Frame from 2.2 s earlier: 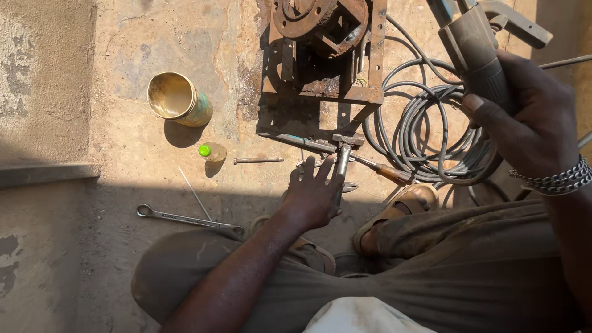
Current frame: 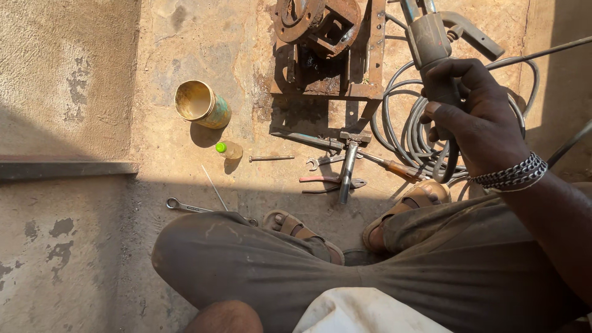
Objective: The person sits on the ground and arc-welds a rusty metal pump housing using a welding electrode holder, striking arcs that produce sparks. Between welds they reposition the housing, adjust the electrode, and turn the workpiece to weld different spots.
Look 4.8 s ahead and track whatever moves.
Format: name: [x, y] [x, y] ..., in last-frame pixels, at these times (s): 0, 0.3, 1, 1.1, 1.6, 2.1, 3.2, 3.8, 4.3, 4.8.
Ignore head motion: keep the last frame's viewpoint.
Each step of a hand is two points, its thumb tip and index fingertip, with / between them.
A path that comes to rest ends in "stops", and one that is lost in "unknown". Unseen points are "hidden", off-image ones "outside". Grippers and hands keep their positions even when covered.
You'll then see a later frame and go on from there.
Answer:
welding electrode holder with rod: [429, 42] [444, 37] [464, 11] [463, 6] [453, 15] [475, 10] [458, 9] outside [480, 11] [463, 20]
red-handled pliers: [337, 183] [337, 183] [339, 185] [336, 189] [312, 162] [323, 154] [315, 170] [341, 134] [346, 117] [338, 116]
short metal bolt: hidden hidden hidden hidden hidden hidden hidden [356, 101] [365, 90] [355, 89]
left hand: outside [320, 268]/[317, 241] [316, 199]/[320, 191] [318, 206]/[322, 197] [298, 184]/[299, 182] [311, 164]/[311, 164] [318, 181]/[318, 176] [329, 170]/[330, 132] [330, 142]/[332, 118] [326, 139]/[331, 124]
right hand: [431, 109]/[435, 76] [444, 105]/[447, 69] [456, 69]/[466, 35] [456, 63]/[464, 30] [454, 76]/[457, 48] [468, 78]/[471, 51] [454, 80]/[454, 57] [473, 62]/[479, 39] [471, 68]/[477, 47] [460, 72]/[462, 54]

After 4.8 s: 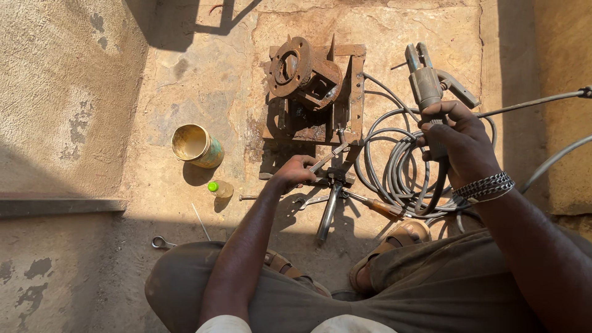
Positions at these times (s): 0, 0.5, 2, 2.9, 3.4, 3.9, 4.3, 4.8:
welding electrode holder with rod: [426, 87] [422, 84] [407, 90] [398, 84] [421, 89] [408, 95] [396, 114] [360, 171]
red-handled pliers: [326, 159] [342, 160] [311, 112] [346, 162] [322, 148] [325, 143] [324, 145] [322, 147]
short metal bolt: [340, 136] [352, 130] [320, 90] [360, 128] [336, 123] [347, 117] [346, 118] [340, 124]
left hand: [315, 181]/[319, 167] [326, 186]/[336, 168] [306, 141]/[327, 109] [333, 192]/[335, 173] [310, 175]/[304, 160] [313, 162]/[311, 166] [312, 169]/[307, 170] [315, 169]/[311, 172]
right hand: [427, 128]/[427, 113] [423, 125]/[423, 110] [411, 131]/[410, 117] [405, 129]/[404, 117] [422, 130]/[424, 119] [408, 140]/[410, 123] [382, 151]/[384, 133] [328, 193]/[345, 175]

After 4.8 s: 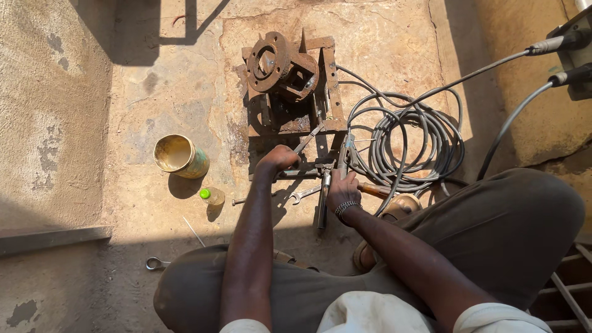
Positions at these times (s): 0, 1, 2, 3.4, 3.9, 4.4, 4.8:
welding electrode holder with rod: [344, 159] [349, 151] [380, 124] [329, 122] [332, 139] stops
left hand: [303, 163]/[299, 166] [300, 165]/[297, 166] [301, 163]/[301, 166] [300, 165]/[298, 168] [295, 166]/[294, 164] [289, 168]/[291, 165] [284, 172]/[288, 167]
right hand: [319, 183]/[332, 163] [336, 175]/[337, 162] [381, 176]/[388, 168] [315, 143]/[330, 115] [385, 63]/[413, 33] outside outside

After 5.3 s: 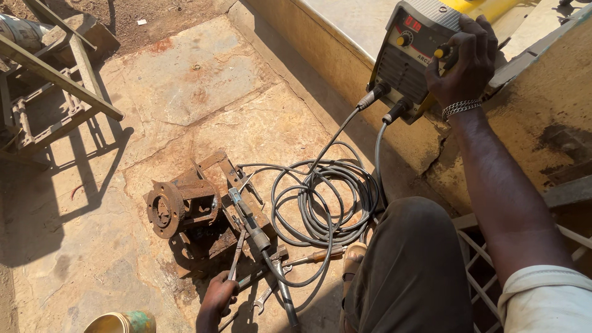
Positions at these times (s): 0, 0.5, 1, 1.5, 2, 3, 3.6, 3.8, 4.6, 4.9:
left hand: [236, 287]/[238, 277] [237, 287]/[239, 278] [236, 287]/[239, 277] [237, 288]/[238, 277] [237, 287]/[239, 277] [239, 285]/[240, 276] [242, 277]/[243, 273] [244, 273]/[244, 275] [248, 273]/[240, 268] [247, 279]/[243, 275]
right hand: [444, 60]/[454, 46] [442, 61]/[453, 44] [443, 60]/[453, 45] [441, 60]/[454, 43] [442, 60]/[454, 43] [440, 60]/[454, 42] [436, 59]/[450, 41] [368, 88]/[375, 65] [251, 247]/[256, 213] [254, 246]/[255, 220]

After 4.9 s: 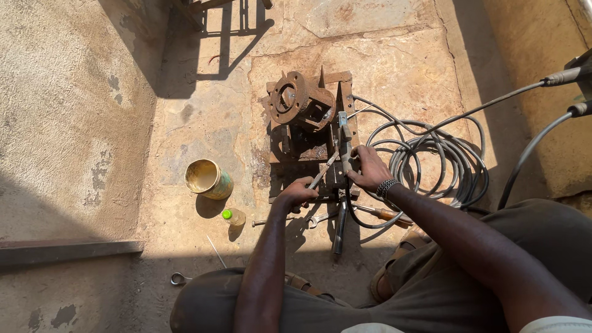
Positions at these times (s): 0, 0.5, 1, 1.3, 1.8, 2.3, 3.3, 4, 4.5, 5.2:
welding electrode holder with rod: [348, 161] [347, 158] [341, 144] [341, 144] [341, 144] [341, 144] [341, 144] [341, 144] [342, 149] [348, 143]
red-handled pliers: [322, 172] [314, 177] [307, 198] [302, 201] [291, 175] [309, 173] [322, 174] [333, 168] [305, 176] [310, 168]
short metal bolt: [336, 144] [334, 151] hidden hidden hidden [333, 128] [317, 146] [334, 142] [307, 152] [314, 147]
left hand: [320, 195]/[317, 191] [311, 202]/[314, 202] [297, 220]/[304, 219] [293, 229]/[303, 227] [291, 209]/[302, 201] [310, 222]/[319, 215] [315, 216]/[321, 204] [349, 218]/[316, 184] [325, 204]/[321, 201] [325, 192]/[320, 186]
right hand: [342, 171]/[354, 150] [344, 164]/[352, 151] [328, 157]/[337, 158] [323, 147]/[336, 157] [330, 149]/[337, 140] [343, 140]/[344, 127] [334, 161]/[334, 141] [310, 179]/[324, 178] [325, 164]/[335, 149] [331, 144]/[344, 128]

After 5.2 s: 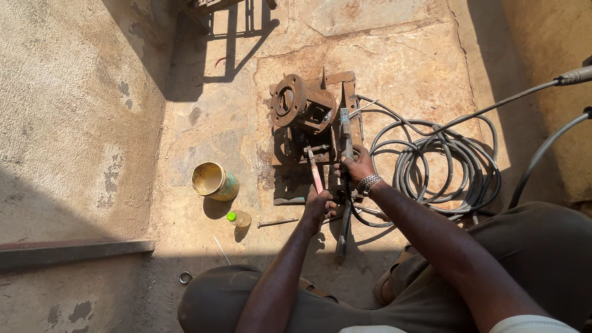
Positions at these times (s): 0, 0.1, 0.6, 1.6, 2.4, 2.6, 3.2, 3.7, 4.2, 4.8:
welding electrode holder with rod: [348, 146] [354, 137] [415, 83] [408, 86] [411, 80] [419, 77] [418, 82] [401, 107] [398, 115] [411, 119]
red-handled pliers: [314, 169] [316, 169] [318, 161] [314, 168] [341, 184] [349, 180] [344, 176] [349, 173] [363, 174] [353, 173]
short metal bolt: [318, 148] [319, 147] [319, 145] [317, 148] [343, 156] [353, 154] [342, 152] stops
left hand: [330, 193]/[325, 187] [331, 191]/[325, 186] [335, 176]/[328, 174] [331, 188]/[333, 183] [365, 213]/[351, 204] [363, 214]/[339, 190] [360, 203]/[331, 183] [376, 198]/[344, 184] [403, 184]/[385, 183] [383, 179]/[359, 177]
right hand: [333, 147]/[347, 130] [338, 139]/[347, 121] [402, 127]/[403, 105] [395, 149]/[391, 126] [406, 138]/[402, 118] [412, 134]/[409, 114] [411, 137]/[408, 118] [387, 142]/[393, 135] [391, 143]/[396, 134] [408, 147]/[411, 140]

